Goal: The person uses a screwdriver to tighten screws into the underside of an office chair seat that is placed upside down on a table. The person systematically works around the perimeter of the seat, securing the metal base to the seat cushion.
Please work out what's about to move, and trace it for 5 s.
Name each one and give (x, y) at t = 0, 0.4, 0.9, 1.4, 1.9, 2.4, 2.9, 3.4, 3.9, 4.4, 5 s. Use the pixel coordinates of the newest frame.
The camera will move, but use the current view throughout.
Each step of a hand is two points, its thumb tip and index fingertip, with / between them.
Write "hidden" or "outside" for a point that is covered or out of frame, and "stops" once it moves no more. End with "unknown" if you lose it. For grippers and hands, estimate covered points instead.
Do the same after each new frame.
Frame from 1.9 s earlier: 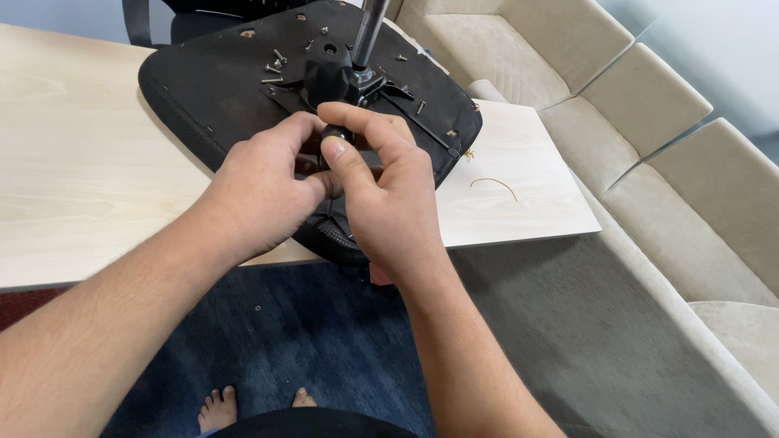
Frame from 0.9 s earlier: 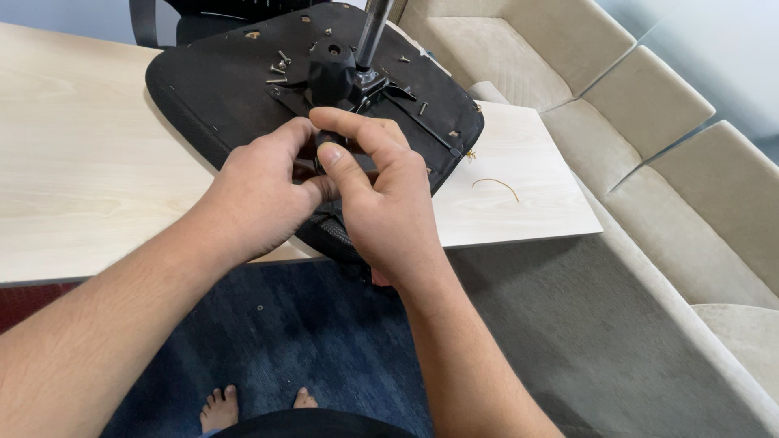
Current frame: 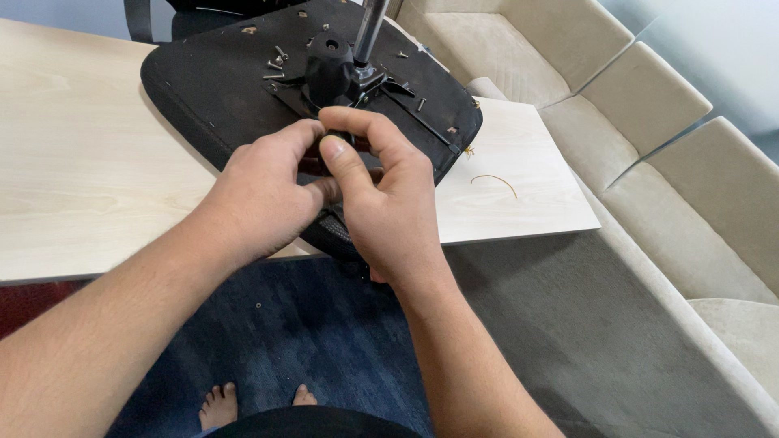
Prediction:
left hand: (343, 180)/(335, 146) (345, 189)/(338, 144) (345, 185)/(339, 136) (358, 171)/(348, 131) (356, 183)/(343, 144) (367, 168)/(358, 121) (358, 166)/(354, 127) (355, 177)/(347, 141) (344, 181)/(334, 138) (355, 174)/(337, 144) (333, 188)/(340, 150)
right hand: (327, 141)/(319, 114) (323, 153)/(322, 123) (326, 146)/(327, 121) (329, 138)/(331, 112) (357, 128)/(349, 107) (326, 134)/(332, 106) (341, 123)/(337, 93) (321, 135)/(334, 106) (319, 139)/(329, 113) (335, 138)/(331, 111) (323, 138)/(329, 124)

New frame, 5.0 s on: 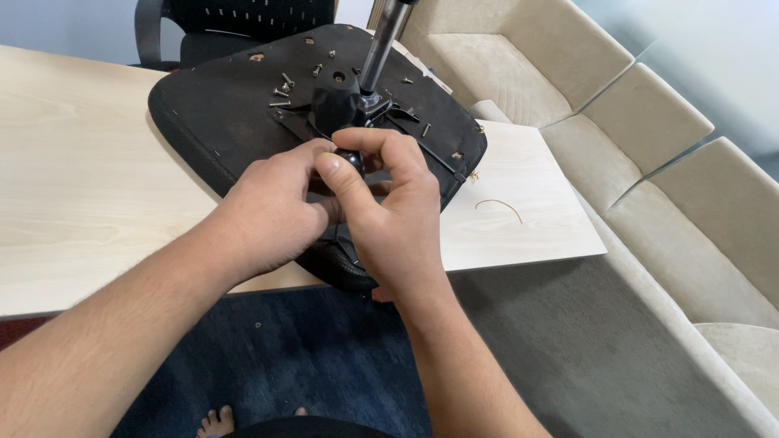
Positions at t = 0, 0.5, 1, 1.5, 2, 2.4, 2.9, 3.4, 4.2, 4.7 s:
black-handled screwdriver: (348, 163) (339, 160) (331, 164) (321, 172) (319, 174) (323, 175) (333, 174) (347, 171) (357, 167) (357, 164)
left hand: (336, 205)/(343, 168) (348, 193)/(330, 156) (327, 204)/(321, 166) (328, 201)/(323, 163) (317, 204)/(321, 165) (325, 202)/(325, 164) (329, 203)/(334, 165) (343, 204)/(343, 169) (353, 197)/(346, 170) (355, 195)/(350, 165)
right hand: (326, 159)/(333, 145) (327, 163)/(326, 138) (318, 167)/(314, 144) (309, 174)/(306, 150) (305, 176)/(302, 153) (315, 177)/(304, 156) (316, 169)/(316, 148) (328, 170)/(335, 146) (334, 167)/(342, 147) (337, 168)/(351, 145)

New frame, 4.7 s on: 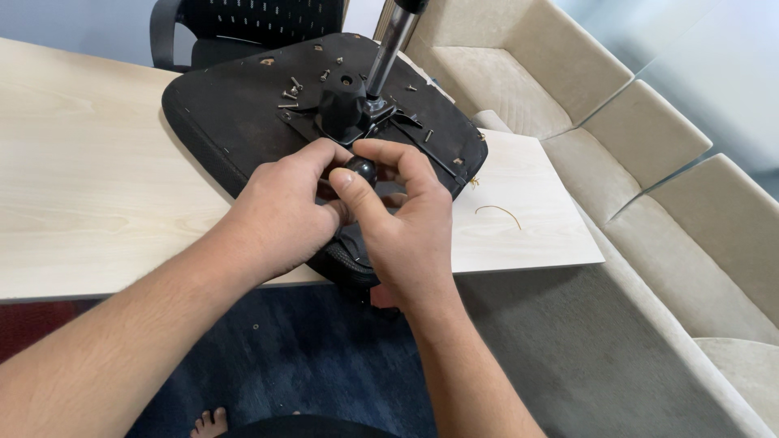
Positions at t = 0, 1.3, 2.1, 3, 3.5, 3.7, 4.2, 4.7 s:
black-handled screwdriver: (359, 172) (345, 169) (343, 166) (353, 179) (347, 180) (344, 182) (355, 189) (359, 193)
left hand: (357, 201)/(352, 172) (345, 201)/(338, 175) (346, 201)/(337, 171) (361, 205)/(342, 180) (360, 213)/(352, 171) (346, 212)/(340, 186) (330, 197)/(340, 170) (365, 225)/(345, 192)
right hand: (340, 175)/(354, 152) (323, 170)/(338, 146) (324, 171)/(340, 144) (333, 179)/(335, 153) (336, 177)/(330, 151) (326, 187)/(333, 156) (357, 188)/(366, 158) (344, 184)/(343, 168)

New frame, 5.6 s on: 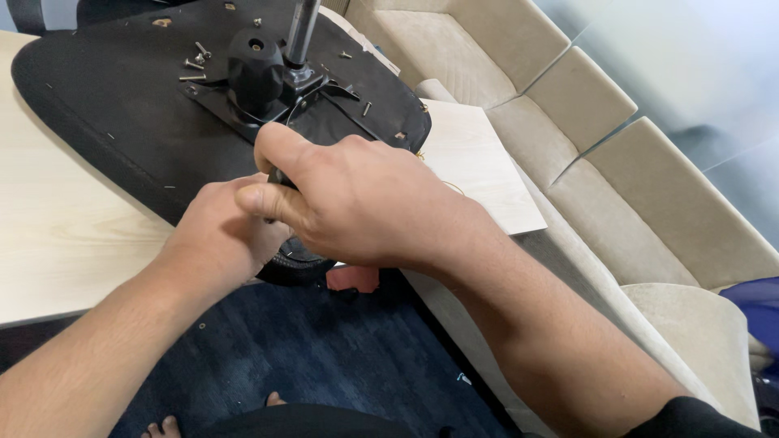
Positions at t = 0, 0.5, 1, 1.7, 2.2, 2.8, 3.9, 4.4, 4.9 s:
black-handled screwdriver: (279, 185) (275, 201) (286, 199) (298, 189) (331, 195) (343, 239) (325, 231) (328, 233) (335, 230)
black office chair seat: (229, 119) (229, 119) (229, 119) (229, 119) (229, 119) (226, 127) (227, 131) (228, 132) (240, 133)
metal chair base mechanism with post: (267, 84) (267, 84) (267, 84) (267, 84) (267, 84) (255, 91) (252, 90) (254, 92) (265, 93)
left hand: (279, 223)/(276, 220) (299, 217)/(281, 214) (306, 229)/(291, 217) (306, 226)/(291, 216) (208, 216)/(204, 197) (214, 227)/(210, 206) (184, 223)/(178, 193) (170, 217)/(173, 200) (146, 209)/(177, 197)
right hand: (280, 197)/(299, 191) (276, 178)/(297, 173) (293, 208)/(293, 188) (267, 191)/(274, 153) (389, 183)/(394, 185) (300, 264)/(340, 255) (289, 274)/(340, 236) (298, 276)/(344, 235) (307, 272)/(350, 235)

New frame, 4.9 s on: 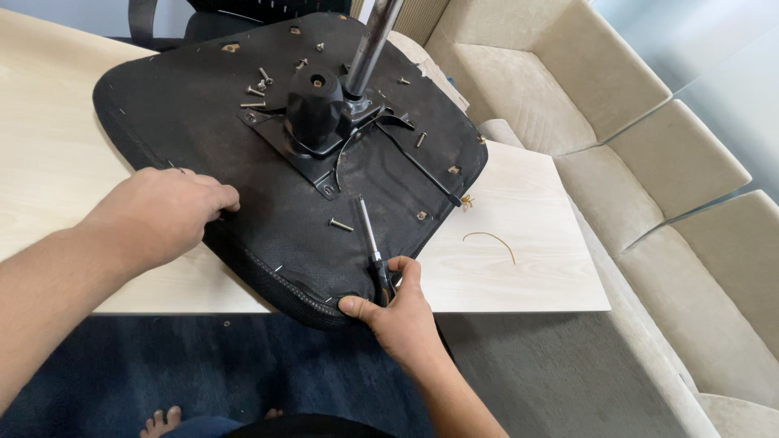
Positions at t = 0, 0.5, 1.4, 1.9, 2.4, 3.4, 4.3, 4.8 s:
black-handled screwdriver: (376, 260) (383, 262) (393, 266) (404, 282) (438, 293) (421, 251) (445, 267) (488, 286)
black office chair seat: (297, 151) (287, 143) (289, 140) (284, 139) (293, 143) (286, 169) (288, 165) (301, 171)
metal chair base mechanism with post: (325, 118) (323, 118) (323, 115) (312, 121) (327, 129) (326, 155) (315, 149) (322, 158)
silver screw: (342, 225) (342, 225) (342, 225) (342, 225) (342, 225) (377, 264) (432, 267) (457, 268)
left hand: (197, 216)/(228, 206) (226, 219)/(233, 209) (191, 152)/(175, 135) (184, 160)/(186, 162) unknown
right hand: (339, 302)/(391, 266) (350, 299)/(394, 279) (367, 286)/(396, 287) (368, 298)/(399, 281) (402, 303)/(426, 285) (393, 260)/(408, 255) (414, 259)/(414, 258) (466, 264)/(462, 264)

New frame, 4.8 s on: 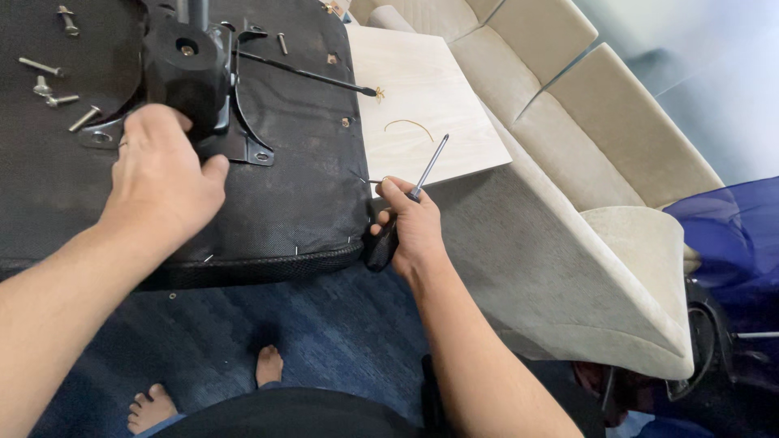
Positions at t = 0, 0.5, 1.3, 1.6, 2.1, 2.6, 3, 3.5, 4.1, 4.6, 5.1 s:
black-handled screwdriver: (411, 198) (401, 203) (330, 162) (308, 143) (296, 143) (304, 177) (326, 199) (315, 197) (327, 173) (328, 151) (278, 131)
metal chair base mechanism with post: (189, 83) (199, 83) (192, 73) (188, 66) (178, 77) stops
silver screw: (375, 181) (373, 185) (287, 159) (263, 150) (258, 143) (271, 151) (266, 157) stops
left hand: (223, 166)/(173, 114) (221, 114)/(146, 27) (218, 108)/(145, 20) (206, 115)/(137, 50) (242, 166)/(255, 135) (255, 158)/(261, 148) (253, 161)/(255, 149) (253, 169)/(253, 159) stops
right hand: (387, 181)/(384, 182) (373, 188)/(370, 188) (292, 157)/(294, 161) (270, 147)/(272, 150) (263, 153)/(269, 160) (284, 179)/(290, 162) (336, 213)/(330, 177) (337, 224)/(310, 183) (347, 182)/(326, 167) (342, 154)/(337, 121) (276, 102)/(281, 75)

